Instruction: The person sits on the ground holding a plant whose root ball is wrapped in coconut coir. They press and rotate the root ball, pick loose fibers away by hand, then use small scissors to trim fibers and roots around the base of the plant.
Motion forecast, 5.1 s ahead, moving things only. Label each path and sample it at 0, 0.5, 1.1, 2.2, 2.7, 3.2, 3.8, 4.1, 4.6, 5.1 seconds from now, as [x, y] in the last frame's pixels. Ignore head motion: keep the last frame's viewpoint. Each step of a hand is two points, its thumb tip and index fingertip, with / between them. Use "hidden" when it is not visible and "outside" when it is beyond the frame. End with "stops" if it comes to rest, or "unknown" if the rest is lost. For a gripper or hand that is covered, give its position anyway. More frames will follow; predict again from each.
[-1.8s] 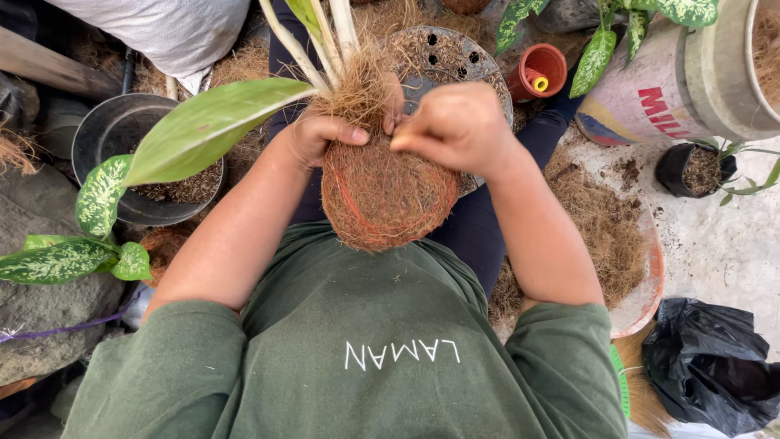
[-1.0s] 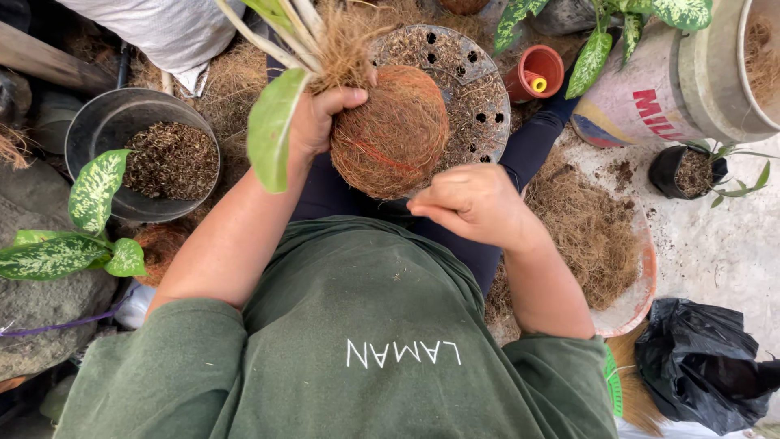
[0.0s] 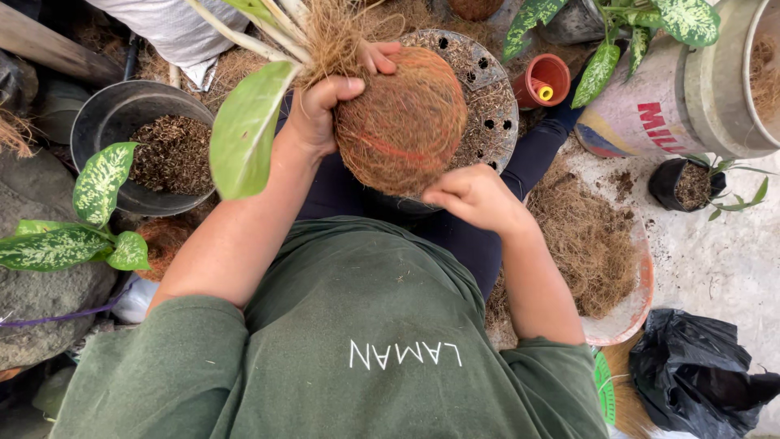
leafy plant with coir-wrapped root ball: [400, 121] [414, 195] [420, 153] [424, 171] [409, 135] [411, 195] [405, 126] [396, 157] [418, 155] [395, 118]
left hand: [351, 90]/[373, 69] [389, 152]/[416, 99] [365, 119]/[394, 84] [373, 122]/[398, 105] [387, 93]/[396, 76] [398, 133]/[415, 113] [358, 81]/[371, 64] [391, 102]/[394, 83] [351, 109]/[374, 94] [355, 102]/[348, 83]
right hand: [430, 199]/[431, 193] [409, 146]/[429, 139] [400, 142]/[403, 140] [409, 123]/[411, 122] [425, 216]/[430, 211] [434, 103]/[446, 102] [408, 223]/[407, 218] [406, 146]/[428, 149] [400, 123]/[402, 123] [378, 186]/[370, 187]

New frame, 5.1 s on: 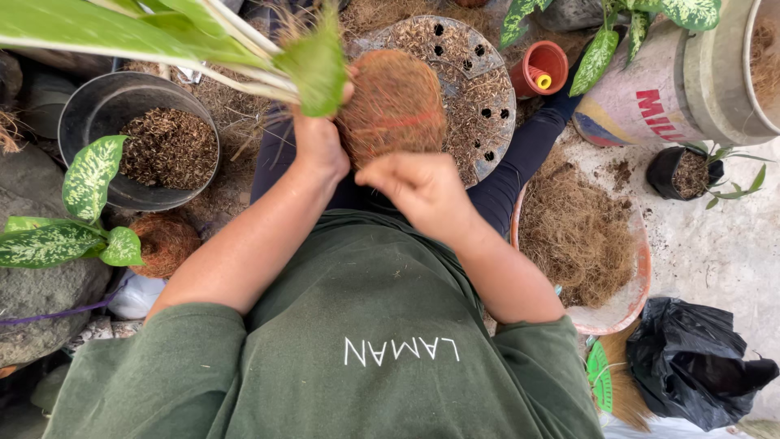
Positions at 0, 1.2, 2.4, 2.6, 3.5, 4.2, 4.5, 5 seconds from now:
leafy plant with coir-wrapped root ball: [390, 107] [379, 130] [387, 106] [389, 127] [391, 102] [381, 140] [394, 130] [406, 100]
left hand: [348, 92]/[342, 72] [303, 100]/[316, 87] [330, 75]/[322, 63] [352, 107]/[343, 81] [284, 69]/[317, 69] [301, 99]/[320, 106] [293, 83]/[320, 89] [364, 77]/[360, 51]
right hand: [372, 177]/[365, 178] [496, 97]/[491, 112] [367, 202]/[369, 197] [393, 148]/[396, 147] [381, 166]/[381, 156] [460, 115]/[465, 121] [400, 149]/[418, 117] [377, 161]/[367, 165]

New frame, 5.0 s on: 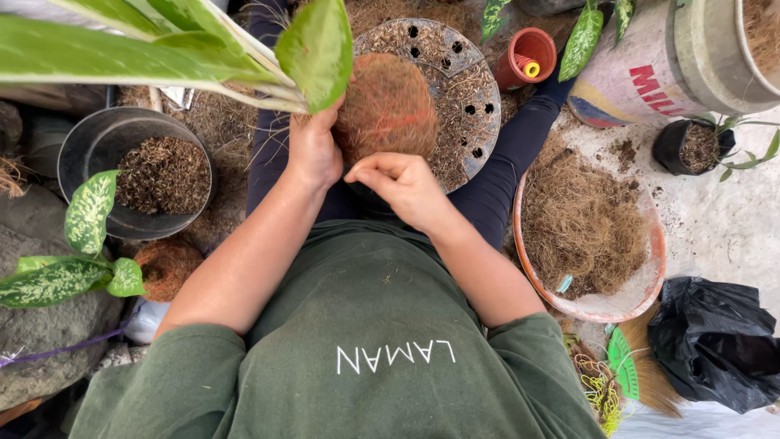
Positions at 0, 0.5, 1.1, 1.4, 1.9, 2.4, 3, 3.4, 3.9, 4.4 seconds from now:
leafy plant with coir-wrapped root ball: [384, 107] [384, 142] [399, 109] [397, 123] [397, 134] [383, 125] [388, 126] [391, 149] [403, 110] [406, 113]
left hand: [339, 90]/[333, 64] [293, 98]/[321, 103] [355, 100]/[344, 76] [376, 108]/[367, 95] [385, 153]/[405, 73] [311, 96]/[331, 78] [367, 111]/[360, 86] [335, 115]/[345, 96] [412, 73]/[405, 48] [383, 89]/[381, 34]
right hand: [360, 172]/[351, 176] [442, 94]/[429, 88] [375, 165]/[363, 168] [428, 129]/[418, 125] [432, 94]/[427, 102] [439, 112]/[437, 111] [407, 147]/[401, 142] [407, 130]/[418, 104] [452, 83]/[454, 85] [461, 64]/[450, 56]

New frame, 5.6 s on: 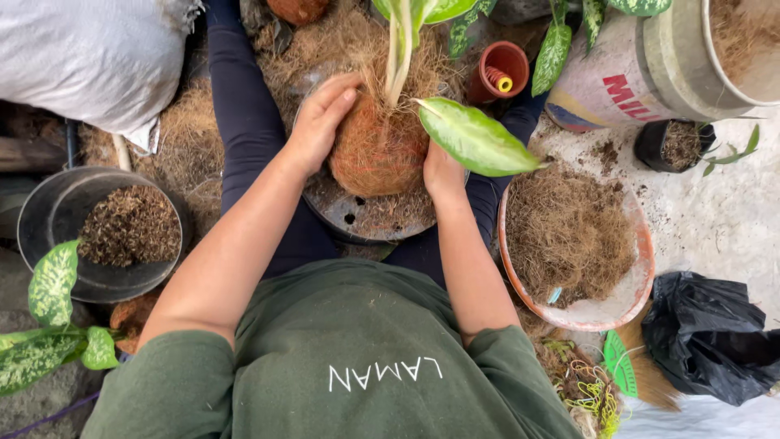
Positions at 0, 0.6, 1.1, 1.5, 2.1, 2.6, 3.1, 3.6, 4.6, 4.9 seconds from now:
leafy plant with coir-wrapped root ball: [379, 140] [374, 150] [381, 148] [374, 149] [373, 152] [373, 157] [380, 149] [370, 154] [354, 140] [363, 139]
left hand: [361, 84]/[372, 71] [333, 102]/[352, 88] [324, 110]/[338, 94] [334, 101]/[346, 84] [323, 100]/[341, 76] [330, 127]/[335, 91] [338, 147]/[316, 114] [392, 131]/[368, 80] [364, 87]/[359, 60] [347, 126]/[331, 90]
right hand: [435, 111]/[435, 93] [410, 126]/[405, 92] [436, 138]/[440, 108] [387, 175]/[414, 76] [365, 174]/[391, 76] [416, 105]/[401, 73] [448, 103]/[407, 91] [414, 137]/[418, 96] [338, 119]/[367, 50] [435, 92]/[393, 73]

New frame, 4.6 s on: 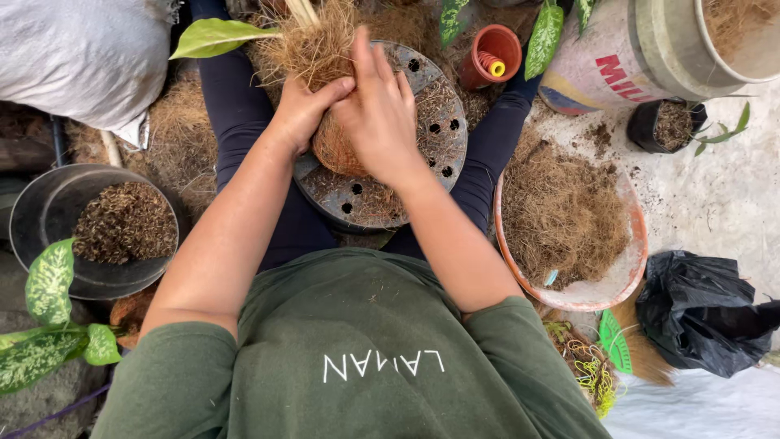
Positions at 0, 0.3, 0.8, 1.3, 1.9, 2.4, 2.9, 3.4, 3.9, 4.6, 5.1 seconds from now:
leafy plant with coir-wrapped root ball: [347, 128] [356, 127] [313, 153] [319, 137] [320, 147] [369, 163] [356, 160] [355, 162] [379, 150] [386, 128] [377, 129]
left hand: [356, 73]/[349, 47] [341, 114]/[322, 78] [297, 164]/[286, 132] [305, 141]/[301, 119] [299, 160]/[271, 129] [358, 156]/[350, 113] [350, 129]/[342, 116] [326, 113]/[342, 107] [331, 132]/[332, 97] [350, 92]/[354, 75] [343, 110]/[324, 77]
right hand: [331, 106]/[358, 35] [428, 77]/[385, 59] [336, 142]/[329, 95] [266, 160]/[280, 87] [358, 83]/[340, 70] [420, 151]/[411, 112] [391, 139]/[395, 89] [356, 158]/[382, 91] [436, 122]/[414, 99] [367, 137]/[400, 78] [374, 146]/[411, 84]

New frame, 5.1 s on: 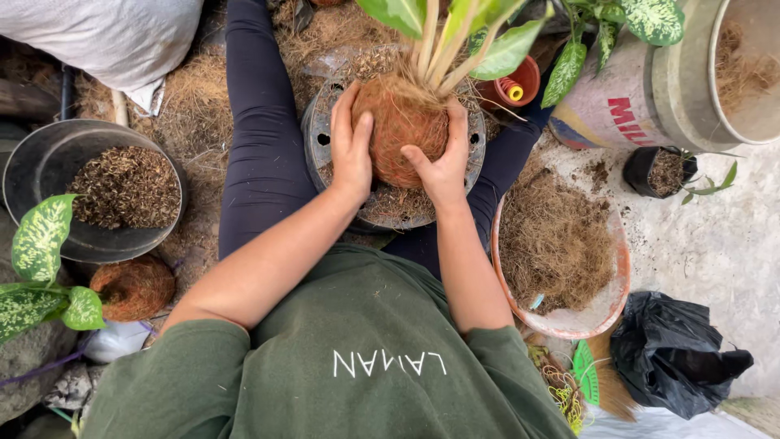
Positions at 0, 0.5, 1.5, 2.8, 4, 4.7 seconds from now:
leafy plant with coir-wrapped root ball: [403, 132] [393, 123] [392, 129] [390, 135] [393, 139] [384, 123]
left hand: [374, 108]/[359, 73] [389, 59]/[402, 41] [365, 74]/[369, 63] [369, 80]/[382, 70] [395, 77]/[403, 83] [289, 170]/[291, 150]
right hand: [398, 148]/[442, 93] [369, 143]/[404, 70] [396, 153]/[454, 88] [465, 117]/[457, 103] [370, 133]/[412, 88] [560, 250]/[566, 246]

